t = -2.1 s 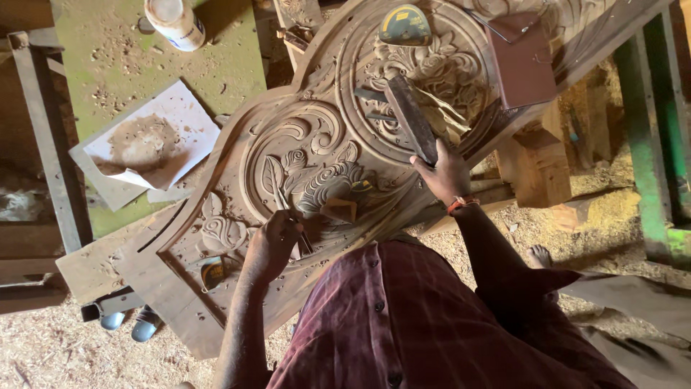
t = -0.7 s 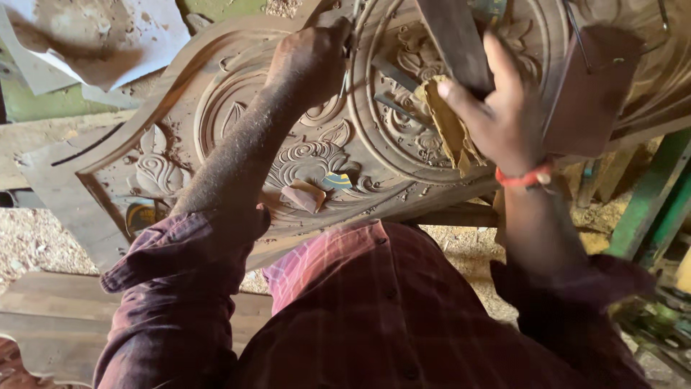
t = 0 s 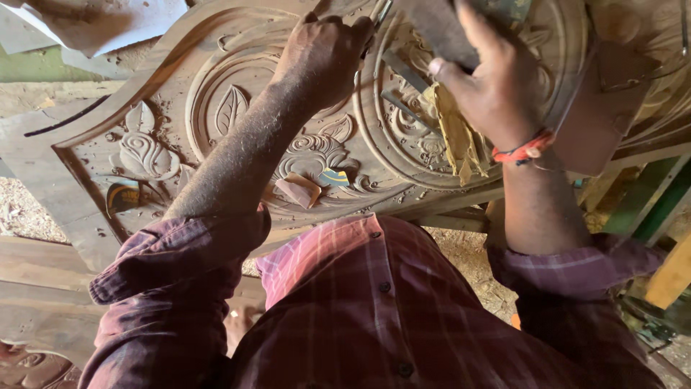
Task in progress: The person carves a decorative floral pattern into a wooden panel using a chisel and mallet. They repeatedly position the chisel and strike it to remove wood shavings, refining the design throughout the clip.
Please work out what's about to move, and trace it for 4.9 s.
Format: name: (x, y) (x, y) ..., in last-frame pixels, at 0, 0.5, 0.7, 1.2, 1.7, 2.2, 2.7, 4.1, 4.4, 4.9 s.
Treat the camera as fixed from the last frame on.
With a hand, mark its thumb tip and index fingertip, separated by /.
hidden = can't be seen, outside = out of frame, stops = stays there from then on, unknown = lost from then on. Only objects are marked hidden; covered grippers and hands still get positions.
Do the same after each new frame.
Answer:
dark wooden block mallet: (443, 30) (446, 37) (457, 39) (423, 46) (461, 44) (441, 55) (477, 62) (435, 57) (438, 60) (429, 63)
thin dark metal carving gouge: (377, 22) (380, 36) (380, 37) (375, 46) (376, 44) (376, 53) (376, 27) (381, 53) (382, 55) (381, 67)
left hand: (355, 43)/(362, 39) (360, 45)/(367, 41) (359, 47)/(365, 44) (361, 51)/(365, 46) (357, 57)/(363, 52) (361, 59)/(364, 60) (353, 43)/(360, 34) (365, 61)/(371, 53) (366, 64)/(373, 57) (361, 71)/(377, 62)
right hand: (435, 59)/outside (435, 71)/(464, 8) (436, 72)/(471, 10) (429, 84)/(461, 28) (438, 76)/(478, 24) (433, 94)/(473, 38) (454, 106)/(493, 57) (438, 104)/(467, 56) (435, 103)/(472, 57) (436, 115)/(475, 68)

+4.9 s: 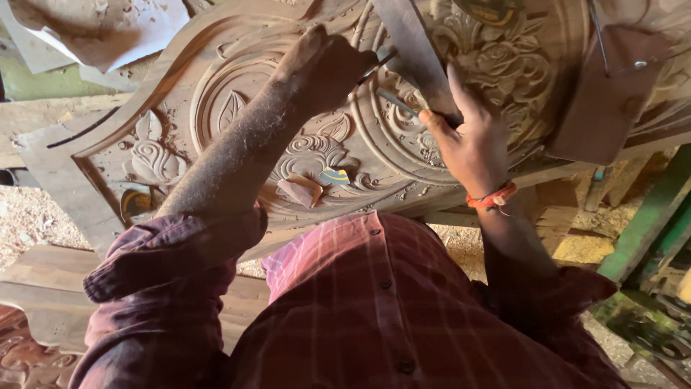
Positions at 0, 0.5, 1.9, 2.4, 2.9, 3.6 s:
dark wooden block mallet: (419, 59) (451, 79) (438, 164) (437, 157) (438, 159) (354, 8)
thin dark metal carving gouge: (376, 67) (279, 101) (304, 186) (287, 182) (240, 130) (247, 58)
left hand: (357, 71)/(371, 62) (277, 93)/(279, 84) (306, 182)/(307, 182) (290, 182)/(289, 174) (253, 126)/(253, 125) (261, 49)/(246, 53)
right hand: (429, 109)/(463, 61) (440, 135)/(449, 109) (425, 177)/(429, 169) (425, 177)/(430, 165) (426, 179)/(431, 171) (372, 84)/(388, 32)

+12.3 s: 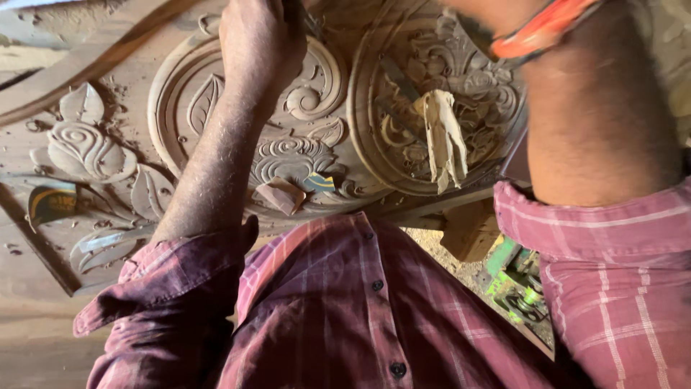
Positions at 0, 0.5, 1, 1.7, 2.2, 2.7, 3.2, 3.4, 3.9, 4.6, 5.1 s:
dark wooden block mallet: hidden hidden outside (389, 177) (414, 176) (432, 172) (433, 173) (423, 168) (403, 169) (341, 169) (324, 125)
thin dark metal carving gouge: hidden (311, 22) (273, 65) (204, 144) (182, 159) (152, 193) (159, 162) stops
flat steel chisel: (117, 239) (117, 239) (117, 239) (117, 239) (117, 239) (117, 239) (80, 286) (169, 211) (278, 58) (306, 76) (306, 72)
left hand: outside/(287, 5) outside (310, 44)/(303, 35) (213, 152)/(205, 133) (166, 167)/(165, 154) (140, 267)/(127, 253) (84, 283)/(76, 268) (157, 214)/(148, 210) (282, 72)/(272, 79) (314, 74)/(308, 84) (317, 73)/(309, 78)

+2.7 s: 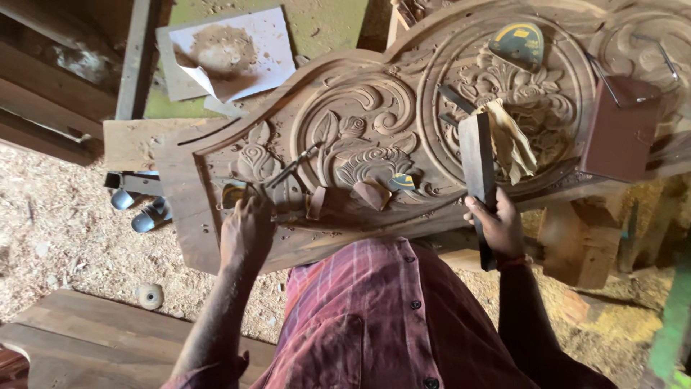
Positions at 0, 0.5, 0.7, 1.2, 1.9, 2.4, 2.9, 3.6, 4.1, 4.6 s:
dark wooden block mallet: (479, 178) (481, 179) (472, 176) (457, 181) (394, 146) (382, 113) (385, 117) (517, 104) (489, 99) (490, 66)
thin dark metal carving gouge: (289, 170) (295, 153) stops
flat steel chisel: (285, 217) (246, 213) (299, 166) (369, 98) (387, 104) (388, 103) (387, 106) (400, 69) (399, 72) (398, 74)
left hand: (272, 220)/(268, 209) (249, 208)/(246, 205) (293, 164)/(289, 163) (368, 109)/(361, 111) (386, 109)/(382, 113) (389, 110)/(383, 112) (393, 112)/(387, 113) (394, 63)/(398, 62) (393, 71)/(398, 63) (393, 71)/(397, 64)
right hand: (471, 201)/(474, 191) (472, 199)/(474, 192) (465, 196)/(467, 190) (458, 216)/(472, 187) (430, 175)/(426, 144) (418, 143)/(410, 125) (426, 151)/(416, 123) (495, 153)/(511, 133) (479, 143)/(494, 119) (477, 78)/(502, 49)

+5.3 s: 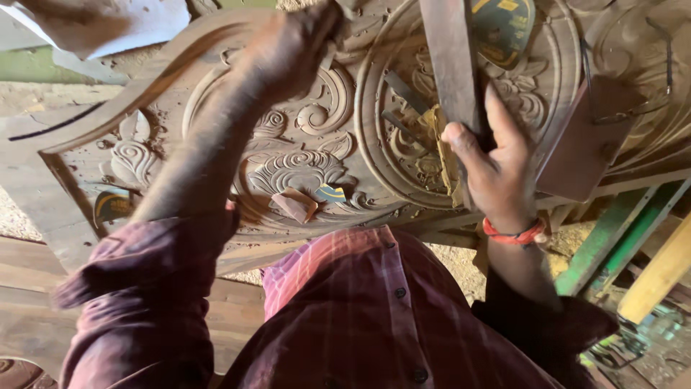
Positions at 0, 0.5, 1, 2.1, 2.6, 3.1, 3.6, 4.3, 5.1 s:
dark wooden block mallet: (453, 73) (444, 86) (338, 55) (435, 117) (399, 165) (422, 154) (423, 157) (406, 135) (403, 136)
flat steel chisel: (329, 49) hidden hidden hidden (152, 169) (143, 164) (135, 172) (123, 178) (123, 178)
left hand: (316, 30)/(326, 16) (313, 29)/(312, 7) (307, 43)/(302, 30) outside (147, 197)/(145, 193) (142, 204)/(129, 202) (134, 224)/(126, 232) (269, 304)/(269, 302) (274, 296)/(278, 295)
right hand: (449, 125)/(480, 66) (450, 152)/(472, 106) (388, 136)/(399, 84) (436, 183)/(462, 141) (405, 214)/(416, 198) (408, 197)/(413, 183) (406, 189)/(410, 178) (400, 171)/(403, 159) (397, 179)/(405, 170)

